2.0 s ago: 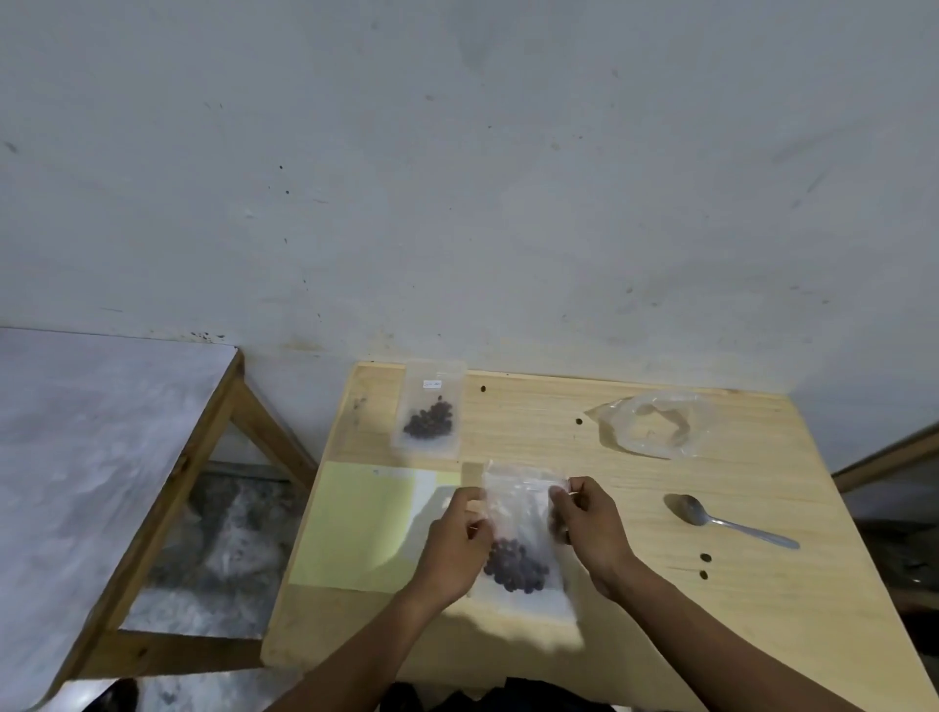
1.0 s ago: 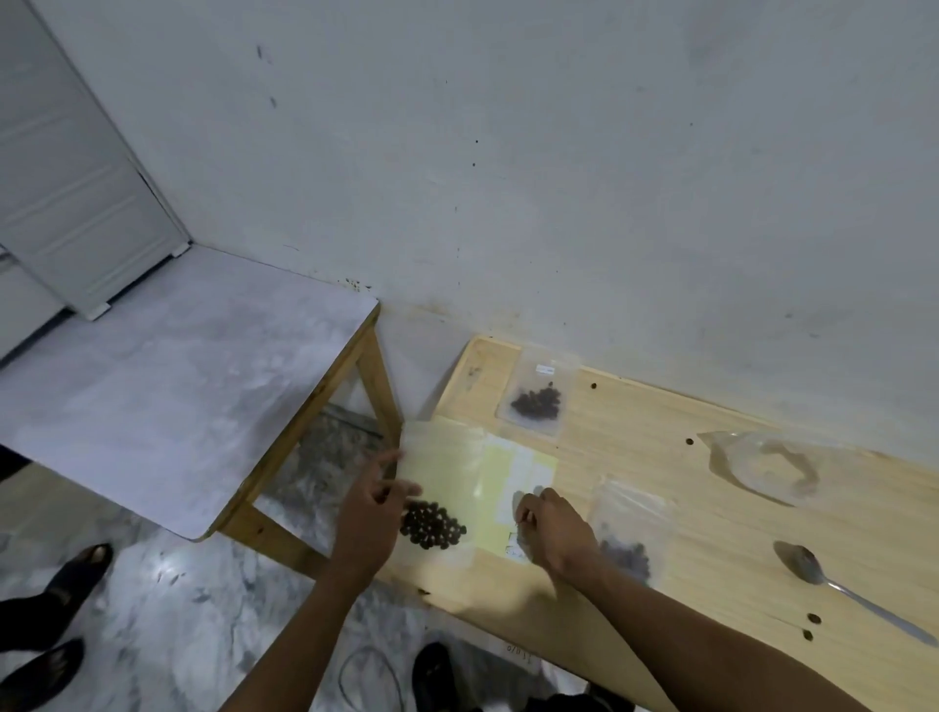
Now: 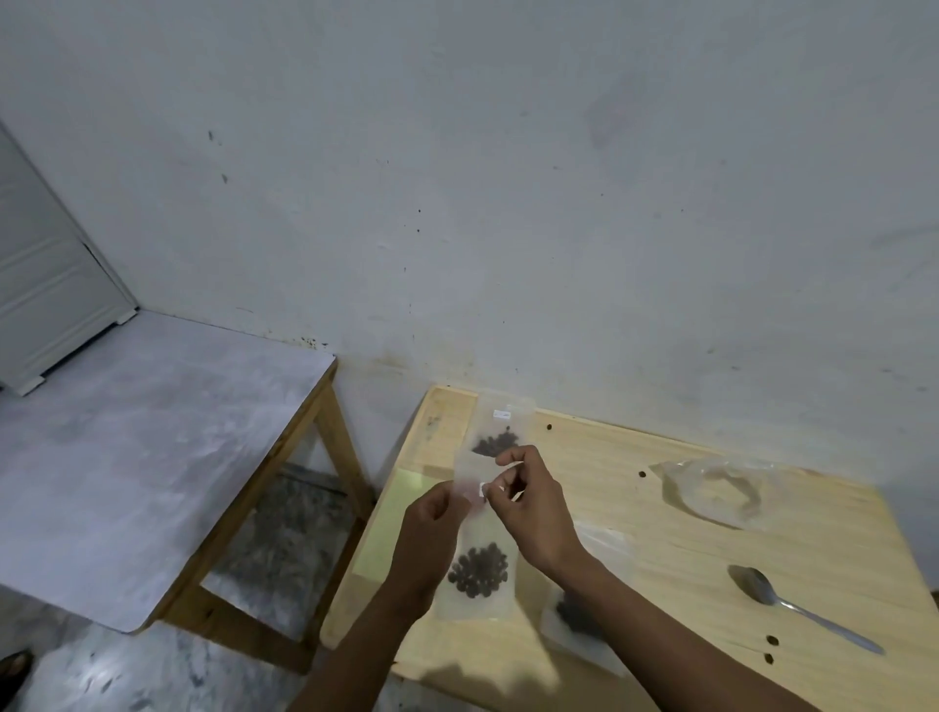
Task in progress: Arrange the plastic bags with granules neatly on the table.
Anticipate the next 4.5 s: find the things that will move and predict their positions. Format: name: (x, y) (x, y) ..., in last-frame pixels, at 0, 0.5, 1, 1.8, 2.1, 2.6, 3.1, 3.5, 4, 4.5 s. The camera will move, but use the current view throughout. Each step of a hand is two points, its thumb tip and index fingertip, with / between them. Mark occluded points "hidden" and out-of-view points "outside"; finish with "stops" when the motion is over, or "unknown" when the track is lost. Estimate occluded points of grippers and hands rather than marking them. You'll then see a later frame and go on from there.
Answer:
clear zip bag of dark beans: (478, 545) (470, 534) (483, 485) (505, 437) stops
clear zip bag of dark beans: (587, 599) (587, 599) (587, 599) (587, 599) (587, 599) (599, 581) (510, 544) (420, 551) (424, 548) (492, 517)
small white sticker label: (483, 490) (476, 487) (487, 443) (510, 418) stops
left hand: (469, 493)/(487, 488) (471, 485)/(477, 487) (466, 440)/(447, 428) (483, 461)/(479, 441) (524, 501)/(534, 488) (567, 573)/(556, 544) (486, 507)/(496, 505) (394, 518)/(403, 515) (396, 512)/(403, 513) (477, 474)/(489, 477)
right hand: (485, 483)/(497, 464) (475, 487)/(498, 494) (506, 505)/(505, 499) (527, 469)/(535, 461) (597, 516)/(600, 493) (628, 572)/(639, 557) (566, 511)/(558, 516) (490, 586)/(484, 573) (510, 533)/(509, 541) (507, 468)/(506, 462)

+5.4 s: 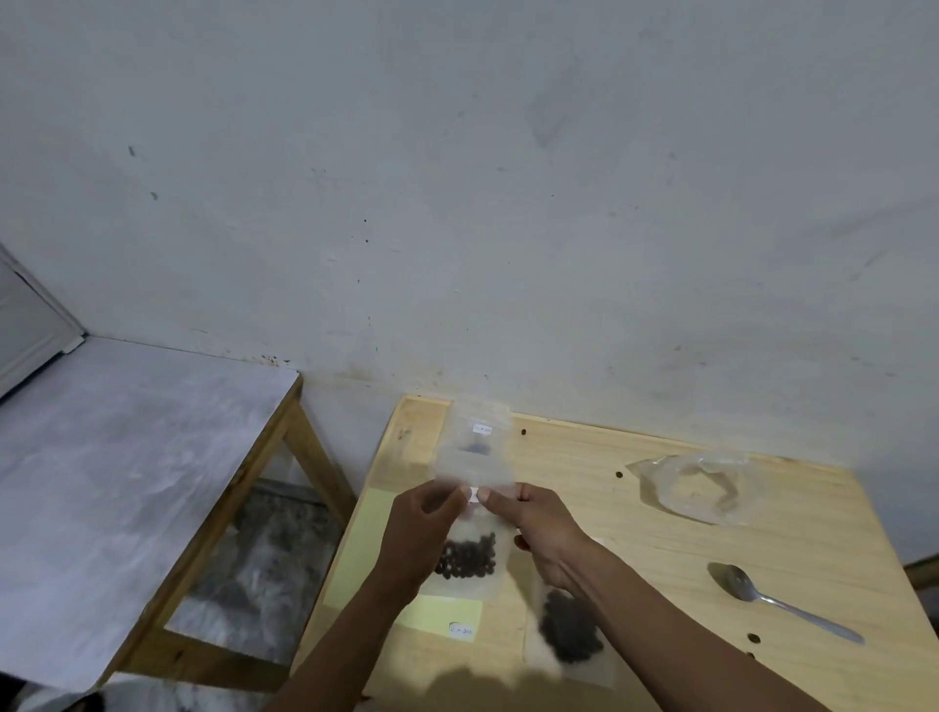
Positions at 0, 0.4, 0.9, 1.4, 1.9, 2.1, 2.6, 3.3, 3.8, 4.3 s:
clear zip bag of dark beans: (468, 531) (481, 473) (478, 444) stops
clear zip bag of dark beans: (569, 620) (569, 620) (569, 620) (569, 620) (569, 620) (549, 596) (433, 549) (385, 593) (450, 577) (463, 553)
small white sticker label: (474, 495) (484, 446) (481, 416) stops
small white sticker label: hidden hidden hidden hidden hidden hidden hidden hidden (452, 527) (467, 514)
left hand: (465, 489)/(476, 490) (459, 460)/(448, 450) (465, 447)/(449, 433) (483, 477)/(496, 465) (538, 557)/(535, 530) (523, 547)/(528, 519) (404, 520)/(409, 515) (355, 560)/(360, 554) (431, 537)/(443, 527) (465, 513)/(465, 520)
right hand: (477, 493)/(485, 502) (513, 507)/(507, 491) (510, 470)/(513, 446) (578, 495)/(573, 476) (600, 561)/(606, 551) (589, 552)/(585, 555) (503, 534)/(494, 543) (467, 597)/(470, 598) (469, 518)/(467, 511) (474, 508)/(486, 486)

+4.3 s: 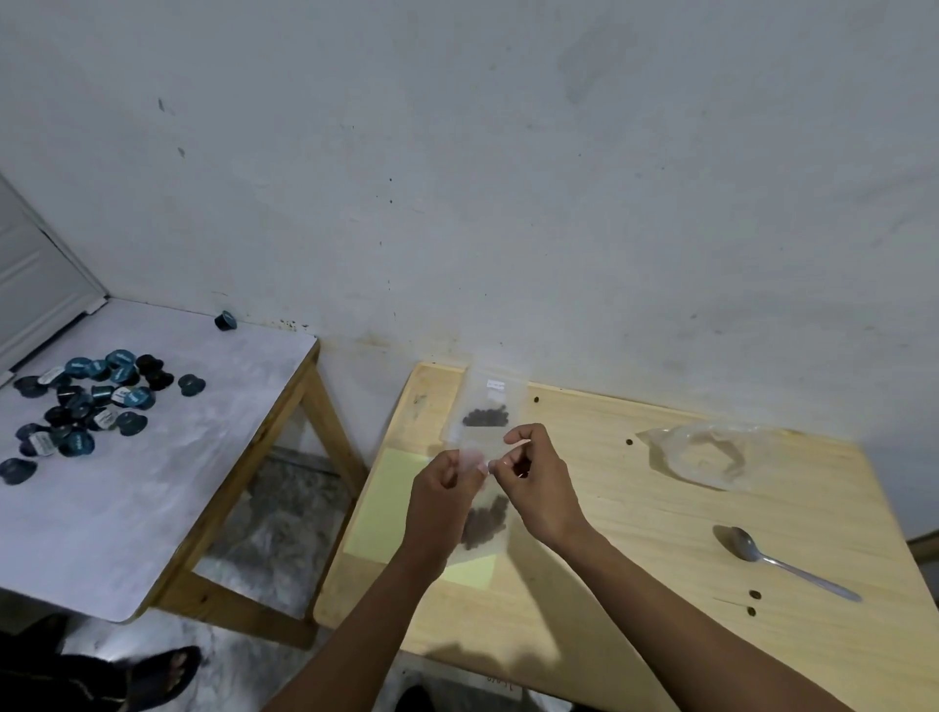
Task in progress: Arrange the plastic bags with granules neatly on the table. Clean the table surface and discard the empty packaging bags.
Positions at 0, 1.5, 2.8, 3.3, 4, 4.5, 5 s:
clear zip bag of dark beans: (483, 502) (489, 417) (479, 414) stops
small white sticker label: (486, 467) (489, 385) stops
left hand: (485, 465)/(485, 472) (479, 417)/(469, 387) (591, 523)/(584, 462) (589, 522)/(584, 464) (590, 522)/(583, 467) (619, 560)/(623, 519) (749, 650)/(781, 617)
right hand: (493, 461)/(505, 441) (509, 418)/(520, 402) (633, 435)/(628, 421) (629, 476)/(614, 463) (756, 606)/(765, 600) (754, 621)/(737, 613) outside

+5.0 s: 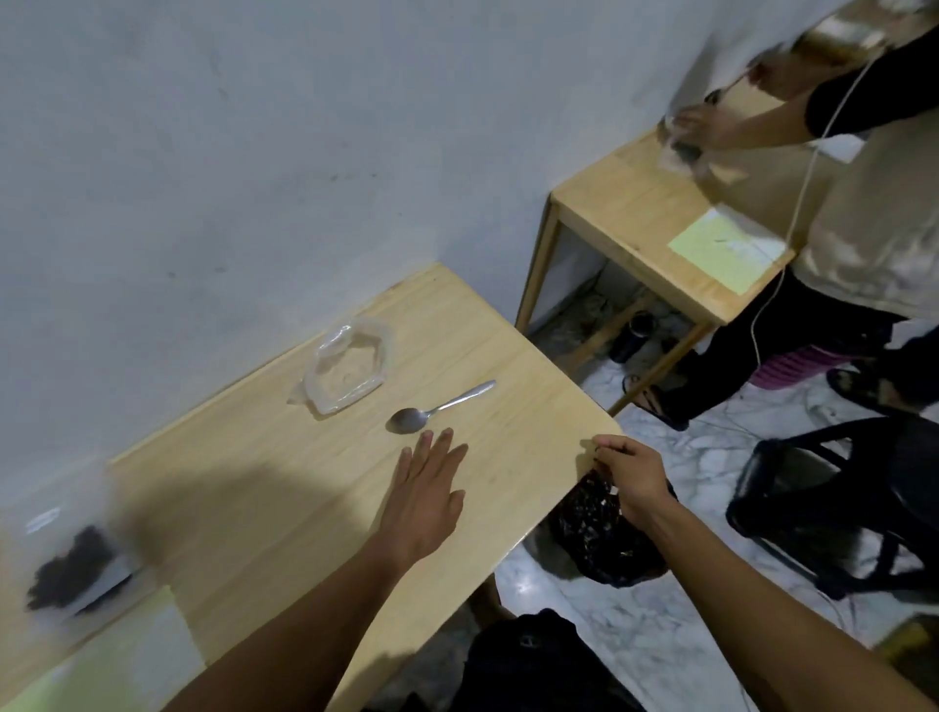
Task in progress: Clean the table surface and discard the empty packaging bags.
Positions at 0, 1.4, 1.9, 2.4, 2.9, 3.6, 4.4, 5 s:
empty crumpled plastic bag: (348, 367) (348, 367) (350, 356) (543, 341) (672, 457) (596, 514) stops
metal spoon: (440, 407) (440, 407) (440, 407) (440, 407) (440, 407) (440, 407) (436, 409) (423, 325)
left hand: (458, 492)/(460, 446) (398, 500)/(380, 454) (400, 501)/(370, 451) (428, 511)/(412, 470) (511, 482)/(498, 439) (496, 490)/(489, 446) (354, 470)/(311, 438) (347, 465)/(291, 437)
right hand: (596, 456)/(591, 449) (399, 345)/(399, 313) (399, 339)/(392, 332) (588, 360)/(587, 355) (704, 493)/(711, 493) (643, 439)/(657, 427) (450, 402)/(448, 403) (427, 330)/(425, 326)

